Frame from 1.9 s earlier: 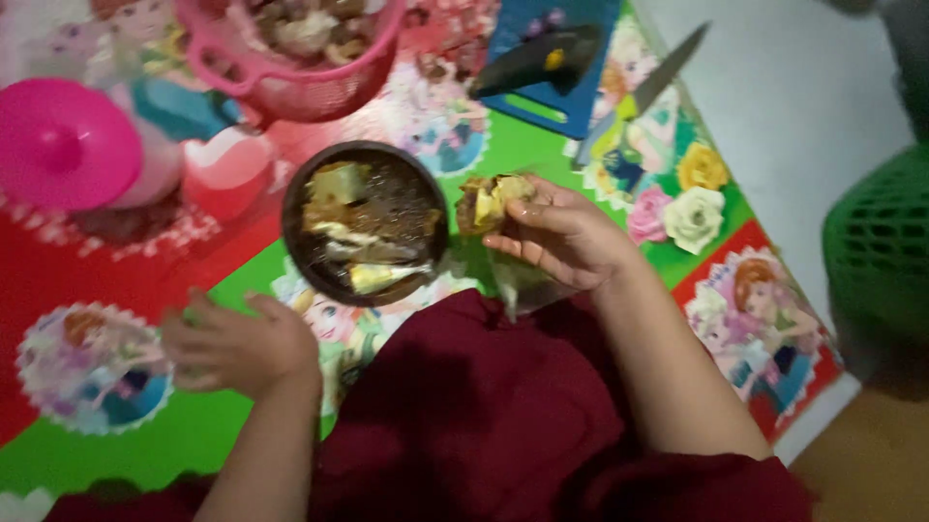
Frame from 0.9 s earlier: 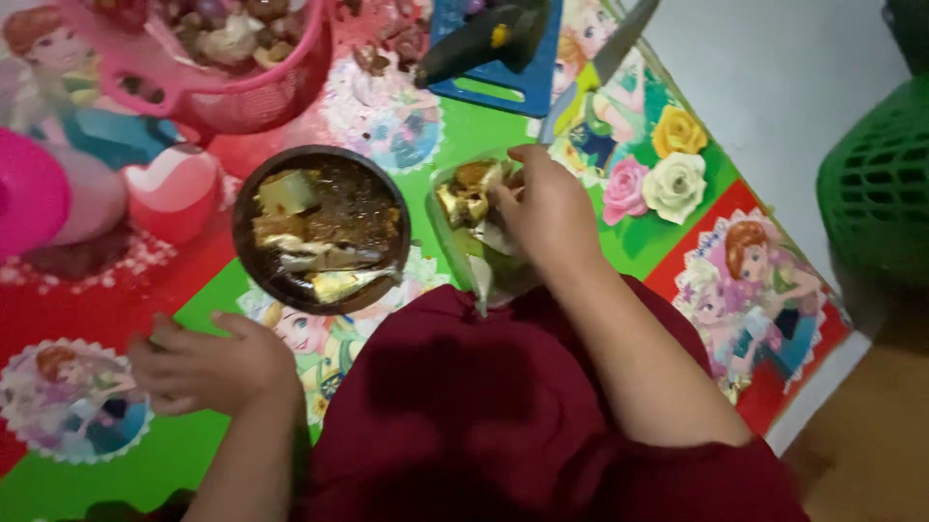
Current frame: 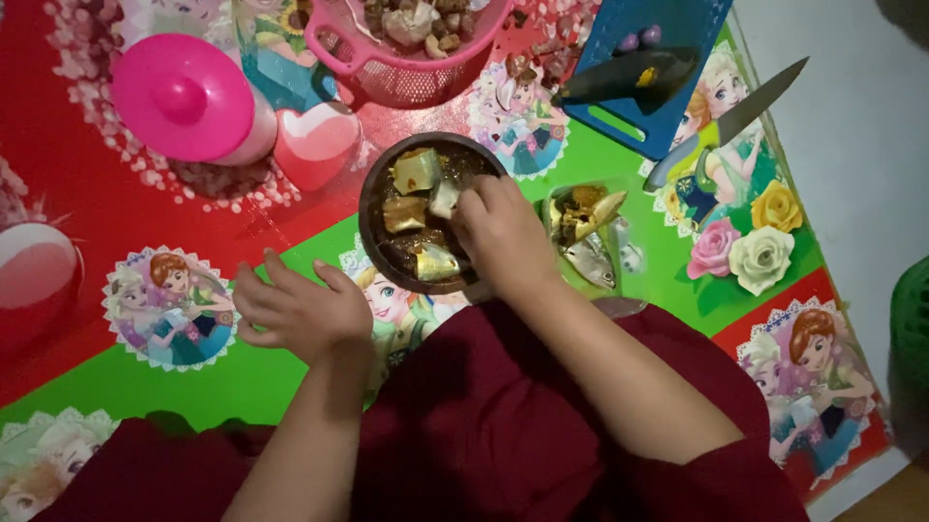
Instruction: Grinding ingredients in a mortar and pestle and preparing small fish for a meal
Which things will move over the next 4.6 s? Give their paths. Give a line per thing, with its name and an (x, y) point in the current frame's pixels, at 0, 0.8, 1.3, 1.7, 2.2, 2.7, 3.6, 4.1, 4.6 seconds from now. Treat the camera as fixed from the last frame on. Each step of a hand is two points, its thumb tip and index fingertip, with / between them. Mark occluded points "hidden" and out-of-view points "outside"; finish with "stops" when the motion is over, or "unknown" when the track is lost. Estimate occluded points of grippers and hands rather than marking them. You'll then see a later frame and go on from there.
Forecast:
square fish body chunk: (417, 171) (417, 171) (417, 171) (417, 171) (410, 173) (414, 186) (588, 204) stops
fish head piece: (447, 200) (458, 201) (452, 235) (446, 224) (460, 222) (460, 222) (460, 222) (460, 222) (448, 228)
left hand: (318, 267)/(264, 256) (320, 264)/(265, 254) (322, 263)/(266, 253) (321, 263)/(266, 254) (318, 262)/(262, 255) (325, 260)/(270, 252) (328, 272)/(285, 258) (326, 277)/(286, 261) (324, 270)/(275, 261)
right hand: (457, 230)/(464, 206) (476, 226)/(465, 185) (453, 258)/(463, 219) (452, 243)/(450, 212) (427, 196)/(414, 159) (433, 184)/(426, 184) (612, 223)/(605, 189) (636, 219)/(633, 186) (481, 258)/(472, 208)

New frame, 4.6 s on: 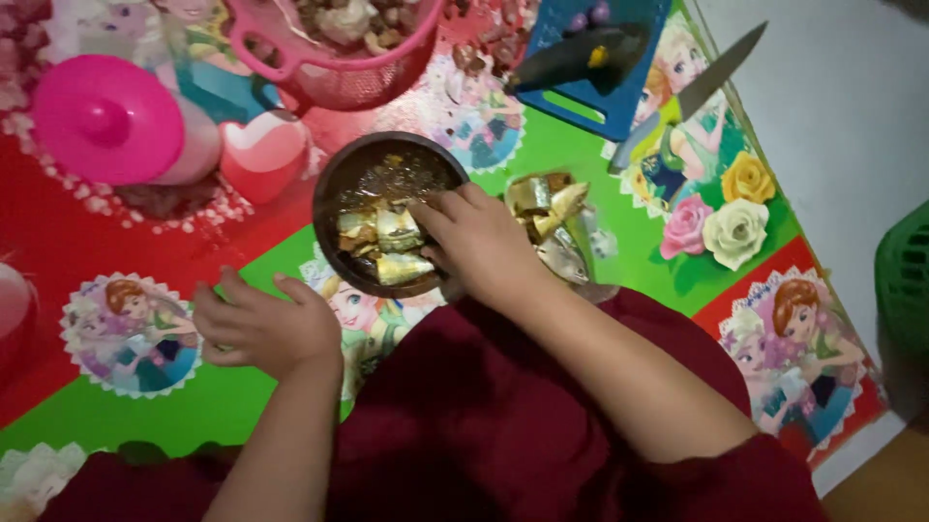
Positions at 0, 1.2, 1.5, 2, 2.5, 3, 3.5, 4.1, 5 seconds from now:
fish head piece: (405, 226) (387, 170) (434, 231) (413, 173) (409, 216) (437, 230) (407, 193) (405, 192) (406, 184)
right hand: (432, 256)/(416, 205) (401, 196)/(370, 152) (434, 243)/(434, 214) (406, 197)/(393, 170) (404, 235)/(394, 204) (438, 283)/(408, 249) (407, 203)/(402, 172) (431, 229)/(403, 179) (404, 229)/(417, 171)

